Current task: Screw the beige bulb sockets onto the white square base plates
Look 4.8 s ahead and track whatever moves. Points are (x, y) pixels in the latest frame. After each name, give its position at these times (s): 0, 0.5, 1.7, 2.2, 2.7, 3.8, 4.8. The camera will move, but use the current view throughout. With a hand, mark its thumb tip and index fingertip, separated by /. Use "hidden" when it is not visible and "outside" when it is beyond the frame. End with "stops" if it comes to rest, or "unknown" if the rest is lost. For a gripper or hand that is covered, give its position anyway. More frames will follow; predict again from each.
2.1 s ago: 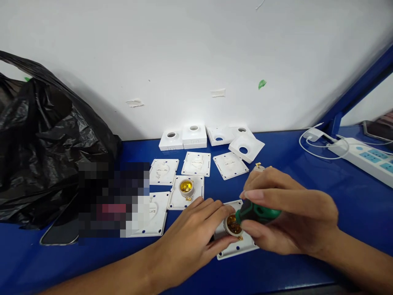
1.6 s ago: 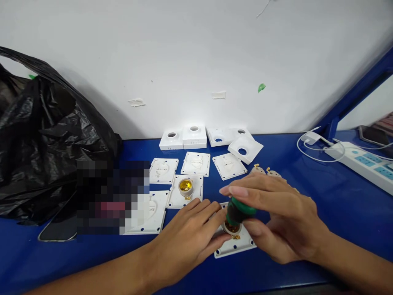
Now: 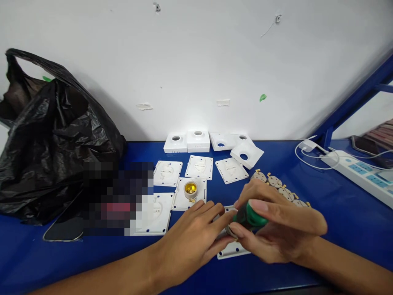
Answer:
green and black screwdriver: (251, 216) (265, 198) (269, 215) (257, 205) (267, 213) (265, 208) (266, 202)
left hand: (234, 237)/(239, 219) (232, 239)/(237, 218) (234, 239)/(238, 222) (233, 239)/(237, 222) (233, 239)/(238, 222) (233, 239)/(237, 221) (236, 261)/(239, 216)
right hand: (235, 220)/(244, 196) (254, 202)/(262, 180) (256, 218)/(257, 204) (252, 213)/(258, 203) (252, 216)/(257, 206) (250, 209)/(259, 198) (260, 201)/(273, 188)

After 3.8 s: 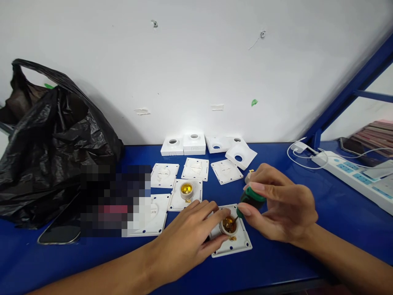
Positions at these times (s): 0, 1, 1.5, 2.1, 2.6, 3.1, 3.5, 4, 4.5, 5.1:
green and black screwdriver: (251, 200) (251, 195) (253, 172) (236, 173) (233, 177) (259, 185) (252, 226) (215, 165) (248, 145) (273, 150)
beige bulb socket: (228, 226) (230, 226) (219, 197) (220, 195) (219, 195) (217, 183) (219, 179) stops
white square base plate: (231, 232) (231, 231) (221, 203) (221, 201) (220, 202) (219, 190) (219, 184) stops
white square base plate: (227, 171) (227, 171) (227, 171) (221, 170) (221, 170) (230, 185) (230, 219) (237, 222) (237, 219) (230, 216)
left hand: (227, 238)/(231, 219) (231, 259)/(233, 214) (215, 216)/(221, 195) (211, 215)/(223, 200) (208, 217)/(226, 204) (208, 205)/(223, 202) (211, 217)/(223, 219) (227, 233)/(230, 212) (226, 227)/(234, 209) (216, 215)/(226, 212)
right hand: (239, 203)/(243, 190) (248, 195)/(255, 180) (255, 164)/(267, 159) (228, 177)/(226, 172) (226, 183)/(226, 179) (238, 194)/(243, 199) (246, 232)/(244, 236) (203, 175)/(201, 165) (228, 150)/(227, 147) (252, 149)/(253, 139)

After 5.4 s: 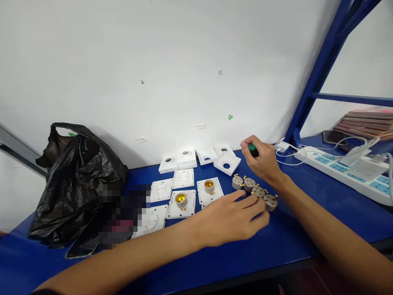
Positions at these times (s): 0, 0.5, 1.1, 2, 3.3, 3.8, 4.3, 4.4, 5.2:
green and black screwdriver: (252, 149) (252, 153) (252, 161) (242, 186) (242, 167) (241, 171) (230, 168) (215, 172) (168, 206)
beige bulb socket: (270, 202) (248, 208) (217, 217) stops
beige bulb socket: (181, 200) (181, 200) (181, 200) (180, 203) (181, 208) (184, 213) (185, 217) (183, 221) (185, 233)
white square base plate: (181, 205) (181, 205) (181, 205) (184, 208) (186, 212) (189, 218) (190, 221) (188, 226) (189, 240)
small dark screw: hidden hidden hidden hidden hidden hidden (213, 199) (197, 205) (148, 223)
left hand: (253, 216)/(262, 216) (278, 207)/(283, 211) (215, 223)/(220, 209) (183, 202)/(180, 198) (186, 208)/(181, 208) (190, 216)/(187, 216) (191, 220)/(185, 221) (191, 225)/(182, 225) (196, 240)/(182, 233)

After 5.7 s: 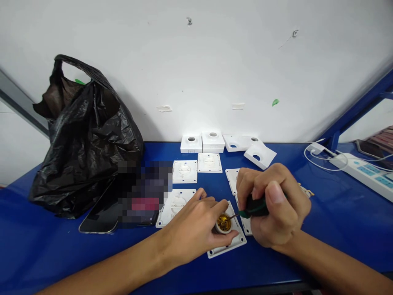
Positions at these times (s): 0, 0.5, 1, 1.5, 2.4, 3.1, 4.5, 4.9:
green and black screwdriver: (255, 207) (252, 211) (241, 201) (255, 188) (272, 161) (276, 161) (272, 192) (268, 205)
small dark screw: hidden hidden hidden hidden (225, 190) (227, 188) (232, 216) hidden
left hand: (235, 230)/(225, 223) (234, 231)/(228, 221) (230, 228)/(229, 223) (234, 235)/(222, 223) (224, 191)/(220, 192) (228, 191)/(218, 189) (228, 241)/(226, 218) (229, 240)/(224, 222)
right hand: (267, 185)/(258, 206) (256, 190)/(251, 212) (220, 199)/(227, 204) (235, 195)/(242, 192) (276, 151)/(268, 158) (280, 151)/(272, 157) (251, 192)/(255, 195) (246, 201)/(251, 207)

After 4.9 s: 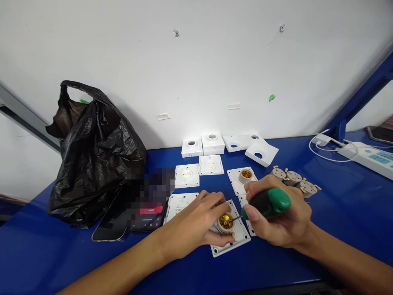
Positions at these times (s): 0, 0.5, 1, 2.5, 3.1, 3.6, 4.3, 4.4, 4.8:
green and black screwdriver: (263, 205) (261, 203) (261, 204) (260, 202) (259, 203) (254, 194) (248, 193) (246, 192) (245, 190)
left hand: (234, 241)/(227, 223) (234, 241)/(227, 224) (233, 242)/(228, 222) (232, 242)/(229, 221) (233, 241)/(229, 222) (234, 243)/(231, 220) (238, 234)/(240, 220) (236, 220)/(234, 227) (234, 226)/(237, 223)
right hand: (241, 202)/(247, 207) (240, 199)/(245, 207) (239, 201)/(248, 206) (237, 201)/(247, 204) (238, 201)/(247, 206) (234, 196)/(245, 202) (228, 201)/(239, 199) (226, 207)/(231, 184) (233, 202)/(229, 180)

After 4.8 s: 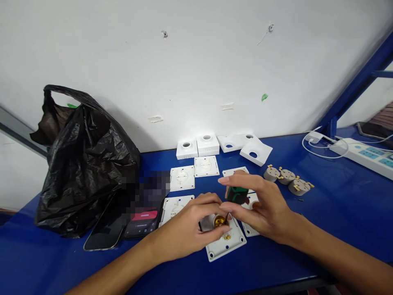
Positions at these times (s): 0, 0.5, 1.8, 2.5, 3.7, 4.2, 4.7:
left hand: (229, 229)/(232, 226) (232, 240)/(231, 226) stops
right hand: (225, 206)/(220, 185) (228, 206)/(217, 179) (232, 204)/(217, 183) (233, 203)/(217, 181) (229, 215)/(212, 189) (227, 209)/(218, 184) (231, 208)/(216, 186)

